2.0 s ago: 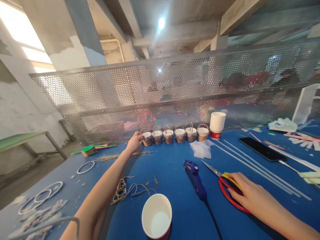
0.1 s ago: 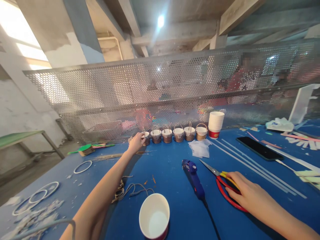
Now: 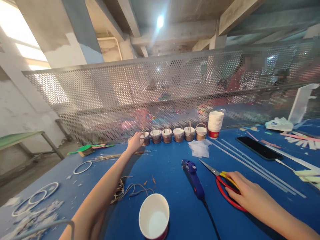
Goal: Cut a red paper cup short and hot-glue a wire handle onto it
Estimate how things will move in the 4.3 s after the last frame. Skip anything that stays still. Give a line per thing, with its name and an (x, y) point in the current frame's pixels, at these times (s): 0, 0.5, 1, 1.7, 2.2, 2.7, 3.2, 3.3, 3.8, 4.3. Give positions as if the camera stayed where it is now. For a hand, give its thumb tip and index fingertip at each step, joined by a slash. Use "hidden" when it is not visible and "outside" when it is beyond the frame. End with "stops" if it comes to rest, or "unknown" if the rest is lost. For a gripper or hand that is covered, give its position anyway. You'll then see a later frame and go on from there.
left hand: (141, 139)/(144, 135) (143, 139)/(145, 139) (139, 137)/(142, 136) (131, 140)/(135, 140) outside unknown
right hand: (227, 185)/(222, 179) (227, 185)/(222, 179) (227, 185)/(223, 180) (227, 184)/(223, 178) (229, 183)/(227, 180) outside (55, 218)/outside (76, 199)/(81, 227) (246, 198)/(242, 195) (245, 198)/(238, 190)

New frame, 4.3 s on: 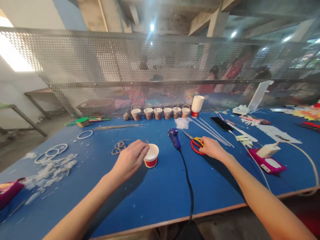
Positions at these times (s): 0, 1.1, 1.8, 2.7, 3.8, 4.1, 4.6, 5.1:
red and white paper cup: (151, 156) (145, 151) (149, 151) (153, 153) (149, 150) stops
scissors with red and yellow handles: (195, 141) (179, 157) (179, 170) (176, 174) stops
left hand: (146, 148)/(147, 153) (142, 159)/(148, 156) (142, 152)/(144, 157) (148, 156)/(149, 159) (147, 157)/(149, 159) stops
right hand: (202, 149)/(200, 145) (176, 155)/(171, 156) (175, 156)/(166, 177) (174, 160)/(166, 187) (173, 160)/(167, 188) (173, 161)/(167, 188) (173, 160)/(168, 188) (172, 162)/(168, 190)

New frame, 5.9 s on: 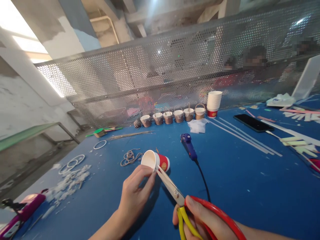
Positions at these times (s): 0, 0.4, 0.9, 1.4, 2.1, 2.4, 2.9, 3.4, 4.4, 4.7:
red and white paper cup: (155, 163) (158, 161) (158, 160) (160, 161) (159, 161) (160, 160) (161, 158) (160, 158) (155, 160) (158, 185)
scissors with red and yellow handles: (186, 208) (186, 208) (186, 210) (183, 209) (181, 210) (181, 212) (182, 209) (182, 206) (185, 213) (196, 188)
left hand: (154, 174)/(157, 178) (155, 174)/(157, 180) (154, 175)/(158, 178) (158, 174)/(160, 180) (158, 177)/(159, 179) (155, 178)/(158, 174) (159, 175)/(161, 178) (158, 175)/(161, 177) (145, 167)/(146, 168) (150, 175)/(153, 182)
right hand: (182, 193)/(175, 224) (183, 198)/(175, 225) (181, 203)/(178, 227) (178, 204)/(181, 228) (166, 226)/(182, 227) (171, 228)/(179, 222) (174, 224)/(182, 221) (176, 220)/(186, 222) (175, 226)/(187, 236) (188, 196)/(179, 174)

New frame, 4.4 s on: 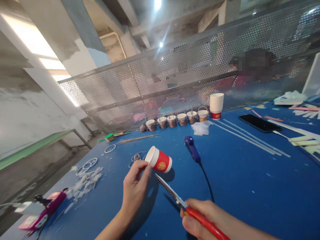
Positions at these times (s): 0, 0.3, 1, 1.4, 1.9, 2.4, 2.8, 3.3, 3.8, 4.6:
red and white paper cup: (159, 161) (163, 183) (166, 184) (153, 168) (154, 168) (155, 168) (154, 169) (157, 176) stops
scissors with red and yellow handles: (187, 209) (198, 187) (186, 177) (191, 185) (193, 187) (192, 187) (192, 188) (193, 189) (191, 191) (190, 191)
left hand: (151, 167)/(151, 169) (155, 174)/(158, 181) (167, 180)/(165, 164) (156, 169)/(153, 156) (158, 170)/(155, 157) (158, 172)/(153, 156) (159, 172)/(156, 159) (160, 175)/(160, 164) (161, 176)/(160, 163) (161, 176)/(162, 167)
right hand: (178, 220)/(190, 230) (190, 194)/(181, 174) (171, 185)/(177, 166) (178, 190)/(183, 187) (179, 193)/(188, 195) (179, 199)/(187, 195) (180, 200)/(189, 196) (182, 200)/(189, 195) (179, 199)/(190, 201) (177, 201)/(191, 202)

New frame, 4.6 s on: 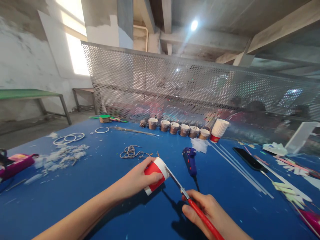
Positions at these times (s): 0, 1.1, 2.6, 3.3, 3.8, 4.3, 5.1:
left hand: (161, 175)/(161, 167) (163, 177)/(161, 164) (164, 175)/(162, 165) (164, 176)/(161, 163) (164, 171)/(162, 163) (166, 175)/(165, 172) (165, 178)/(163, 169)
right hand: (178, 206)/(185, 213) (180, 207)/(183, 212) (179, 206)/(190, 218) (178, 206)/(188, 217) (178, 204)/(190, 218) (177, 203)/(184, 213) (177, 202)/(187, 216)

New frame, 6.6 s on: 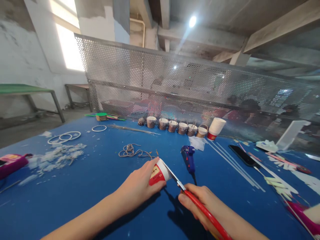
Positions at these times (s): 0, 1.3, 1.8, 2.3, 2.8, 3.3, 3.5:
left hand: (161, 182)/(159, 161) (161, 178)/(158, 160) (164, 174)/(160, 166) (164, 174)/(159, 166) (164, 177)/(159, 163) (162, 179)/(157, 159) (160, 166)/(156, 158)

